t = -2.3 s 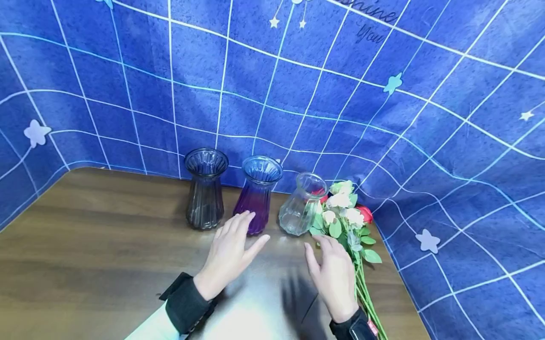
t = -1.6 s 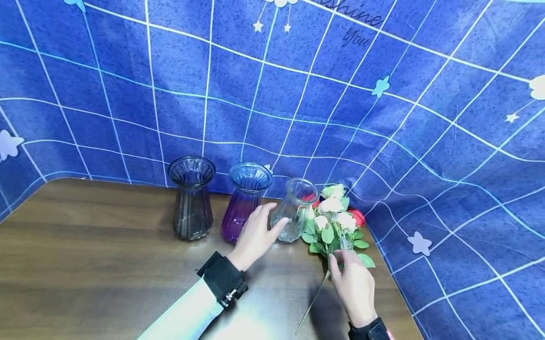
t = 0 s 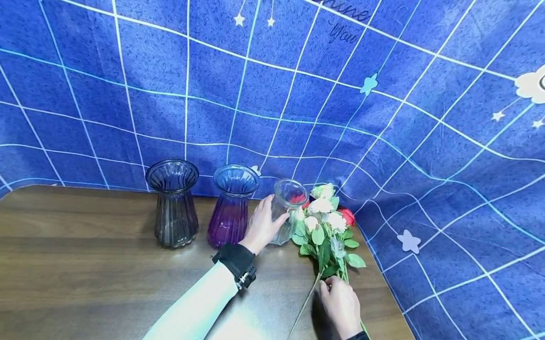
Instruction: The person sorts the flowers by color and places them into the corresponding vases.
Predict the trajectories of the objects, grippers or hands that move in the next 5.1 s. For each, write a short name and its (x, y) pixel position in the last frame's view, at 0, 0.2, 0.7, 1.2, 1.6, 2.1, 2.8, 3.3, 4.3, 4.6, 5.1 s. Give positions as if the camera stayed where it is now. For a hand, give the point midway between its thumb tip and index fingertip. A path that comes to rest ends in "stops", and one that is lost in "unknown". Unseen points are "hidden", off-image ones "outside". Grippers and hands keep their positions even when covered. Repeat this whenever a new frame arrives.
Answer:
single pale pink rose: (320, 243) (320, 243) (320, 243) (320, 244) (320, 241) (320, 243) (327, 244) (345, 205) (363, 128) (359, 125) (342, 138)
right hand: (318, 283) (316, 283) (311, 285) (311, 285) (310, 280) (312, 273) (320, 271) (333, 236) (340, 156) (336, 154) (324, 164)

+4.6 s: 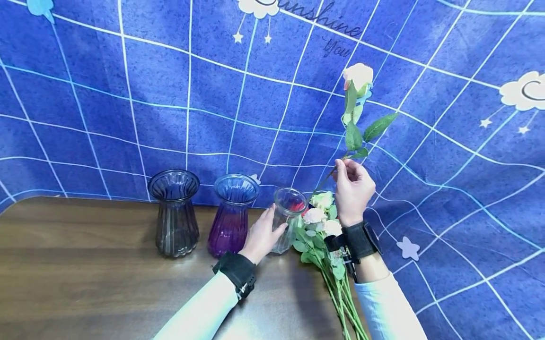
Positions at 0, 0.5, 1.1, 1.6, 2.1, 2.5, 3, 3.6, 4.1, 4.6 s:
single pale pink rose: (353, 133) (338, 145) (323, 158) (312, 165) (301, 168) (293, 177) (294, 181) (285, 189) stops
right hand: (333, 161) (321, 171) (309, 180) (300, 187) (292, 191) (294, 192) (297, 196) (298, 195) (309, 202) (324, 220)

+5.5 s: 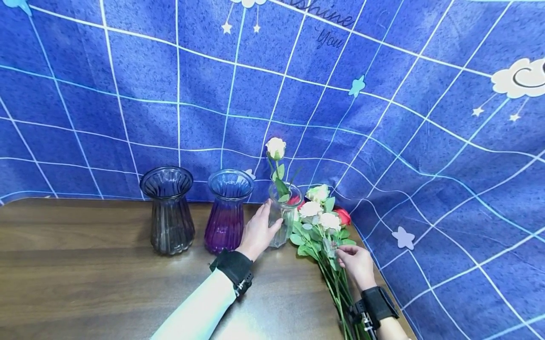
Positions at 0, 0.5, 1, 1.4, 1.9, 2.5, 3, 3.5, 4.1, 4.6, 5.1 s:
pale pink flower sprig with two blooms and a bud: (328, 230) (328, 230) (328, 230) (328, 230) (336, 229) (337, 226) (341, 222) (352, 206) (357, 166) (360, 134) (360, 112)
right hand: (331, 250) (334, 255) (334, 272) (331, 279) (330, 281) (334, 278) (335, 270) (337, 250) (336, 210) (334, 178) (329, 160)

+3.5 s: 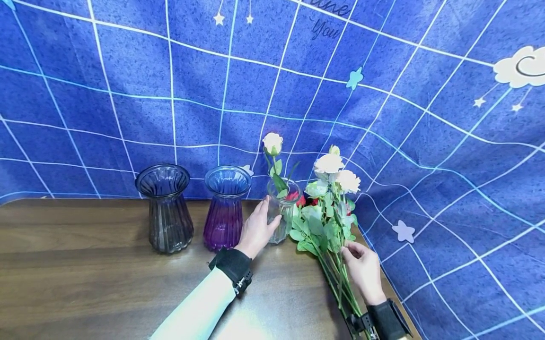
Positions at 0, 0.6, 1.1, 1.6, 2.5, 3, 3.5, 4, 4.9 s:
pale pink flower sprig with two blooms and a bud: (341, 202) (350, 161) (356, 128) (356, 105) (347, 105) (337, 113) (329, 118) (322, 128) (308, 140)
right hand: (336, 246) (334, 206) (332, 173) (326, 155) (317, 153) (309, 157) (306, 161) (301, 168) (293, 178)

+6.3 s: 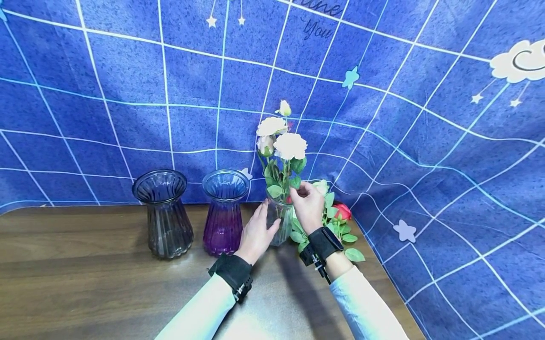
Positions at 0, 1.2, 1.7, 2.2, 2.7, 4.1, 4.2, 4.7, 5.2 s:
left hand: (268, 209) (267, 209) (267, 209) (267, 210) (262, 218) (212, 215) (211, 214) (213, 211) (213, 208)
right hand: (286, 187) (306, 197) (316, 213) (326, 236) (334, 245) (331, 246) stops

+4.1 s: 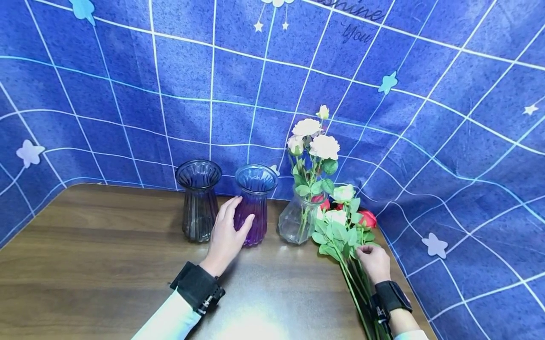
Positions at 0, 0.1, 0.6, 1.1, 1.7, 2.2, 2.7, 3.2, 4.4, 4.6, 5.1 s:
greenish-white long-stemmed rose: (353, 216) (353, 216) (353, 216) (353, 216) (353, 216) (353, 217) (354, 217) (358, 218) (387, 187) (385, 177) (374, 132)
right hand: (353, 250) (352, 251) (352, 251) (351, 248) (350, 253) (352, 253) (350, 250) (357, 244) (379, 205) (379, 194) (362, 152)

